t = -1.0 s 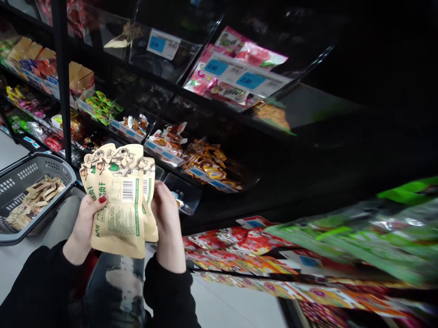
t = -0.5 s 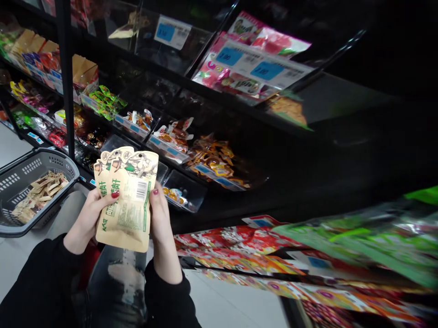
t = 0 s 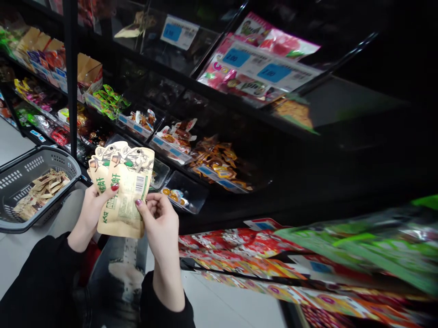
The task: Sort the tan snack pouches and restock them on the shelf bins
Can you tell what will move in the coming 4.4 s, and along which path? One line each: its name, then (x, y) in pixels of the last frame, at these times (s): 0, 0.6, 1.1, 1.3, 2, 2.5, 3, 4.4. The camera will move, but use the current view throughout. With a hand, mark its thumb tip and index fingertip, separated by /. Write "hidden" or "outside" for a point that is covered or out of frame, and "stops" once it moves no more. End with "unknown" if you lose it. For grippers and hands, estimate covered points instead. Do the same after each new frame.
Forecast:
stack of tan snack pouches: (123, 190) (124, 193) (113, 185) (118, 184) (124, 192) (117, 186) (124, 186) (119, 188)
left hand: (121, 186)/(119, 183) (118, 181)/(119, 186) (114, 183)/(114, 193) (121, 186)/(119, 195) (116, 182)/(117, 184) (113, 191)/(113, 183) (115, 192)/(115, 186) (114, 181)/(115, 188)
right hand: (137, 197)/(143, 200) (142, 189)/(144, 194) (163, 205)/(165, 216) (126, 204)/(121, 208) (142, 191)/(140, 187) (187, 190)/(185, 193) (152, 188)/(148, 190) (138, 190)/(138, 190)

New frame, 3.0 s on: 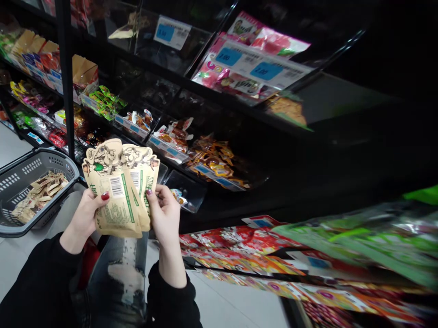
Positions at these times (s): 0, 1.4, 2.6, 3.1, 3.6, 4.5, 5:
left hand: (111, 194)/(112, 188) (111, 183)/(112, 189) (116, 194)/(112, 176) (114, 189)/(112, 178) (114, 191)/(112, 178) (110, 185)/(106, 175) (113, 184)/(108, 175)
right hand: (149, 189)/(145, 191) (134, 191)/(135, 191) (158, 186)/(156, 193) (146, 182)/(143, 189) (133, 192)/(142, 197) (132, 189)/(137, 182) (132, 184)/(136, 196)

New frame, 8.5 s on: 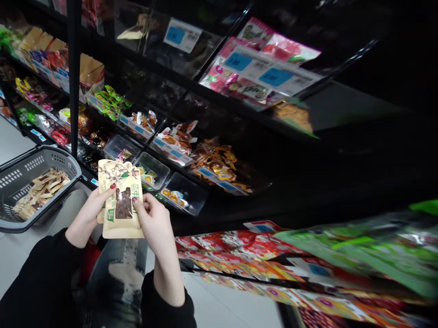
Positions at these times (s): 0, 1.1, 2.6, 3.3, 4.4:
stack of tan snack pouches: (121, 198) (125, 185) (128, 184) (131, 188) (128, 188)
left hand: (122, 187)/(118, 183) (118, 187)/(112, 176) (106, 176)/(124, 176) (130, 197)/(128, 187) (121, 195)/(121, 179)
right hand: (135, 197)/(136, 208) (164, 196)/(158, 200) (151, 191)/(146, 192) (155, 196)/(150, 200) (148, 191)/(145, 194)

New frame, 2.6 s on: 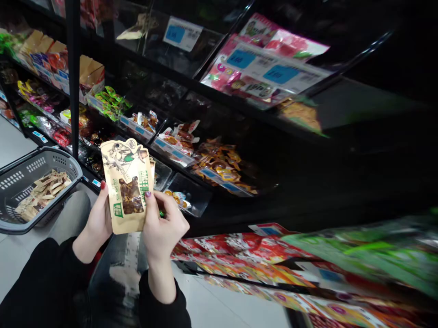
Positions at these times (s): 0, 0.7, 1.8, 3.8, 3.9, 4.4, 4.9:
stack of tan snack pouches: (128, 186) (131, 190) (128, 191) (125, 191) (125, 191) (121, 192) (123, 194)
left hand: (106, 178)/(124, 178) (129, 200)/(128, 189) (120, 198)/(121, 181) (112, 187)/(111, 182) (112, 187)/(111, 181) (111, 186)/(110, 174) (123, 192)/(120, 185)

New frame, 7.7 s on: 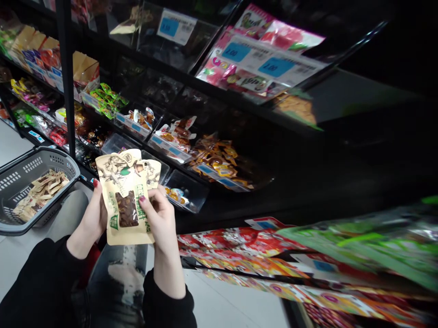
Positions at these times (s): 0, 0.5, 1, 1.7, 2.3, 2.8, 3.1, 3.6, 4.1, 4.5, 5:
stack of tan snack pouches: (127, 197) (132, 192) (128, 194) (125, 190) (127, 190) (132, 193) (130, 192) (131, 194) (131, 193) (117, 183) (115, 184)
left hand: (106, 179)/(119, 177) (128, 197)/(121, 177) (128, 195)/(127, 191) (110, 191)/(110, 189) (118, 195)/(118, 185) (122, 197)/(122, 186) (122, 196)/(120, 184) (127, 203)/(122, 189) (123, 191)/(122, 189) (111, 183)/(114, 182) (112, 184)/(114, 185)
right hand: (140, 194)/(141, 204) (150, 189)/(151, 201) (142, 188)/(142, 201) unknown

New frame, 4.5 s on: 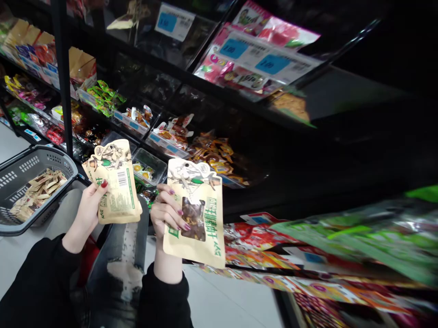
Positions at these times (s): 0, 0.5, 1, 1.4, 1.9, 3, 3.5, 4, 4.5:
stack of tan snack pouches: (115, 181) (114, 183) (121, 190) (126, 188) (125, 190) (110, 179) (121, 184) (118, 193) (106, 172)
left hand: (110, 181)/(112, 181) (110, 182)/(112, 184) (119, 188)/(118, 192) (114, 184)/(114, 185) (104, 187)/(115, 188) (111, 185)/(119, 186) (116, 185)/(118, 200) (114, 182)/(118, 188) (105, 188)/(117, 187)
right hand: (171, 193)/(180, 195) (187, 189)/(178, 197) (129, 191)/(123, 185) (141, 192)/(150, 188) (161, 186)/(172, 186) (186, 194)/(182, 208) (116, 207)/(109, 199) (133, 189)/(134, 201) (162, 198)/(156, 208)

